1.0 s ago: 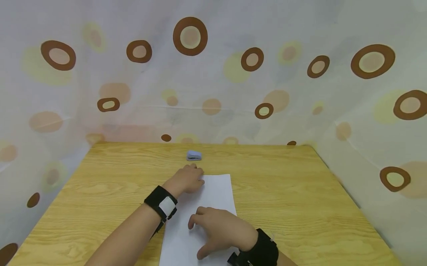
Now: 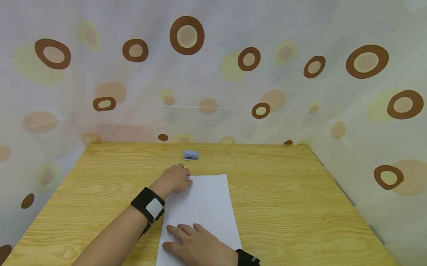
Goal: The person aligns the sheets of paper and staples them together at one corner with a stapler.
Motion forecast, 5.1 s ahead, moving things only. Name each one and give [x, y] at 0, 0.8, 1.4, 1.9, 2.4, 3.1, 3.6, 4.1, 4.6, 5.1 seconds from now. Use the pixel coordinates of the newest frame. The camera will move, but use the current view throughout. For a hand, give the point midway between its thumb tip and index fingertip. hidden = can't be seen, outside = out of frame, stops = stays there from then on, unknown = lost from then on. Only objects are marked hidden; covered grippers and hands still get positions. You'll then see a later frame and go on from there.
small light blue stapler: [191, 155] [191, 155] [191, 155] [191, 155] [191, 155] [191, 155] [190, 156] [191, 155] [200, 159] [219, 168]
right hand: [175, 256] [175, 261] [176, 262] [176, 261] [190, 223] [201, 167] [194, 156] [196, 154] [207, 158] [226, 165]

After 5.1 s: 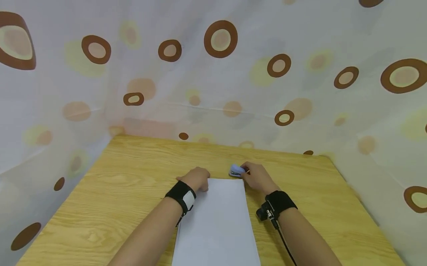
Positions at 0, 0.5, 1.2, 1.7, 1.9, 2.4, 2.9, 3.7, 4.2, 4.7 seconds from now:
small light blue stapler: [238, 171] [240, 174] [248, 178] [253, 184] [254, 186] [253, 188] [253, 186] [248, 188] stops
left hand: [212, 181] [212, 181] [211, 181] [215, 181] [220, 180] [233, 183] [235, 183] [233, 183] [219, 185] [202, 197]
right hand: [244, 169] [247, 173] [254, 176] [261, 182] [261, 184] [261, 186] [260, 185] [255, 185] [252, 166] [244, 169]

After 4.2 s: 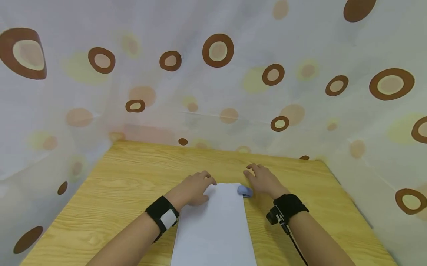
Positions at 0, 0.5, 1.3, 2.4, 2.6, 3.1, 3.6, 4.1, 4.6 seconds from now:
left hand: [217, 188] [200, 199] stops
right hand: [249, 169] [242, 173] [242, 173] [242, 175] [242, 174] [242, 173] [245, 187] [251, 188] unknown

